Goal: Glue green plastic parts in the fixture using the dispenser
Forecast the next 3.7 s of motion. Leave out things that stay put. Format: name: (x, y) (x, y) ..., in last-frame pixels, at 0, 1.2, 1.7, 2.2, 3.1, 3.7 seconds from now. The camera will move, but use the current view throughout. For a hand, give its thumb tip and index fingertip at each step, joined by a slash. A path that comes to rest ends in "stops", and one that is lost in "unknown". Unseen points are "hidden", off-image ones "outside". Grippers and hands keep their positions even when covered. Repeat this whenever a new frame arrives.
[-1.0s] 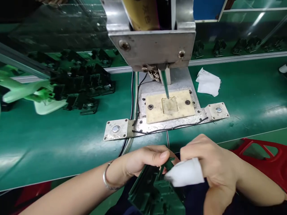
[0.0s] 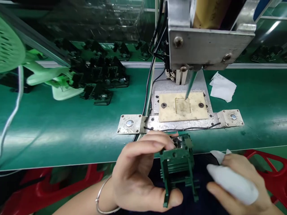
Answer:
green plastic part: hidden hidden hidden (131, 83) (182, 100) (182, 103)
white wiping cloth: (232, 181) (241, 125) (239, 125) (241, 125) (243, 125) (243, 123)
right hand: (212, 185)/(217, 182) (236, 119)/(230, 121) (235, 119)/(228, 121) (237, 119)/(232, 118) (239, 117)/(235, 117) (237, 117)/(234, 115)

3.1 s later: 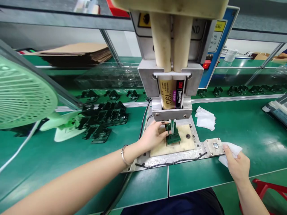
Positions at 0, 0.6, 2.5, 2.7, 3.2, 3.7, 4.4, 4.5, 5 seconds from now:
green plastic part: (172, 133) (172, 136) (174, 139) stops
white wiping cloth: (230, 152) (229, 151) hidden hidden hidden hidden (228, 146) stops
left hand: (171, 133)/(169, 126) (170, 136)/(175, 129) (131, 153)/(133, 151) (131, 154)/(133, 151) (131, 154)/(133, 151) (126, 154)/(129, 151) (130, 150)/(126, 149) (130, 150)/(126, 149) (128, 151)/(125, 150)

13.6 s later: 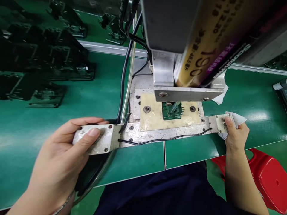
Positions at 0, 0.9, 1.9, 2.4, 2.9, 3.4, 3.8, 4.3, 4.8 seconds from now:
green plastic part: (172, 110) (172, 110) (187, 191) (189, 201) (187, 203) (183, 180) (181, 183) (178, 187) (167, 177)
white wiping cloth: (235, 121) (235, 121) (206, 200) (199, 208) (209, 205) (208, 181) (204, 181) (251, 161) (219, 93)
left hand: (103, 127)/(99, 121) (161, 123)/(147, 89) outside/(196, 178) outside/(196, 204) outside/(190, 184) (182, 208)/(183, 164) unknown
right hand: (225, 117)/(226, 114) (223, 116)/(224, 116) (195, 201)/(199, 202) (196, 207)/outside outside/(192, 214) (213, 198)/(202, 199) (203, 203)/(194, 208) (265, 161)/(250, 157) (214, 92)/(217, 95)

